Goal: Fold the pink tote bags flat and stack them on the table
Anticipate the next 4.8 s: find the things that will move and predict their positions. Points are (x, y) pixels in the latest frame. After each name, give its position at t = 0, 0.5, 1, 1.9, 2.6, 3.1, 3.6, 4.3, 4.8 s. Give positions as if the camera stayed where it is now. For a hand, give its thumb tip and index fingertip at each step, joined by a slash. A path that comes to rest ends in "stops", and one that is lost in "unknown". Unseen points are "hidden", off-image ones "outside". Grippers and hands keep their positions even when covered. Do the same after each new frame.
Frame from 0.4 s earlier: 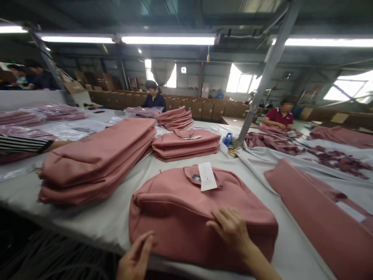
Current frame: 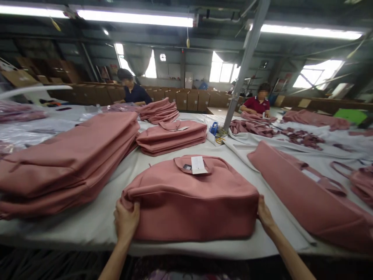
pink tote bag with tags: (192, 198) (200, 195) (201, 189) (203, 193) (203, 192) (200, 192) (202, 193) (197, 188) (201, 201)
left hand: (136, 196)/(122, 197) (134, 184)/(141, 188) (162, 187)/(160, 173) (158, 194)/(154, 195) (169, 191)/(172, 176) (178, 196)/(181, 181) (178, 197)/(182, 183) (193, 218)/(192, 218) (178, 219)/(179, 209)
right hand: (263, 193)/(253, 192) (258, 198)/(256, 200) (246, 195)/(253, 184) (209, 199)/(218, 200) (211, 199)/(211, 188) unknown

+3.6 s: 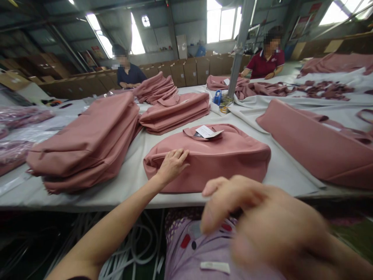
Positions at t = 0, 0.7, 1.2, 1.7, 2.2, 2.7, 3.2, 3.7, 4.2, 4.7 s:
pink tote bag with tags: (209, 157) (204, 155) (208, 163) (204, 161) (192, 163) (187, 160) (186, 154) (194, 156) (201, 155) (200, 155)
left hand: (187, 163)/(189, 151) (204, 179)/(202, 179) (189, 179)/(189, 172) (151, 168)/(148, 166) (146, 174)/(151, 174) (158, 182)/(140, 157) (155, 165)/(150, 166) (183, 177)/(184, 172) (161, 169)/(161, 174) (154, 158)/(153, 164)
right hand: (232, 219)/(211, 215) (204, 191)/(197, 184) (200, 187)/(191, 184) (168, 164)/(165, 161) (172, 172)/(168, 169) (171, 162)/(171, 161) (170, 162)/(169, 160) (169, 172)/(173, 173) (181, 177)/(170, 176) (175, 178)/(171, 173)

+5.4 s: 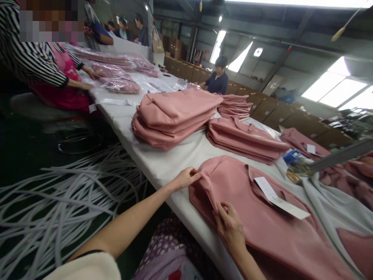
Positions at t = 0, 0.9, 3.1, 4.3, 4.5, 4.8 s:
pink tote bag with tags: (259, 218) (251, 212) (280, 223) (243, 202) (249, 206) (258, 214)
left hand: (200, 173)/(197, 175) (209, 222)/(218, 206) outside outside outside outside
right hand: (216, 213)/(216, 202) (228, 226)/(225, 217) outside outside outside outside

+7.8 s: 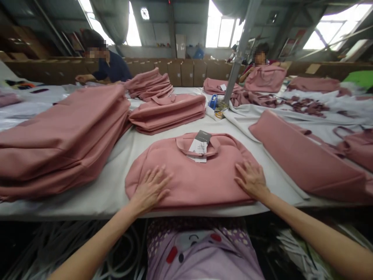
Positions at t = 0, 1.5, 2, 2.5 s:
pink tote bag with tags: (195, 171) (192, 157) (193, 154) (195, 149)
right hand: (237, 177)/(238, 165) (208, 154)/(204, 150) (204, 161)/(202, 164) (198, 161)/(195, 158)

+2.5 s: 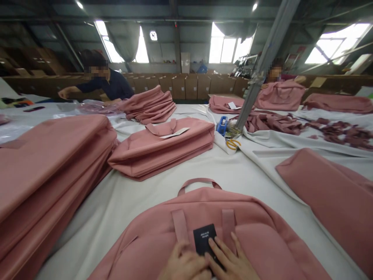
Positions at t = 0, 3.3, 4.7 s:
pink tote bag with tags: (207, 241) (257, 238) (201, 227)
left hand: (194, 257)/(205, 251) (256, 205)/(255, 220) (163, 211)/(164, 216)
right hand: (213, 271)/(207, 258) (281, 203)/(279, 220) (237, 219)/(234, 206)

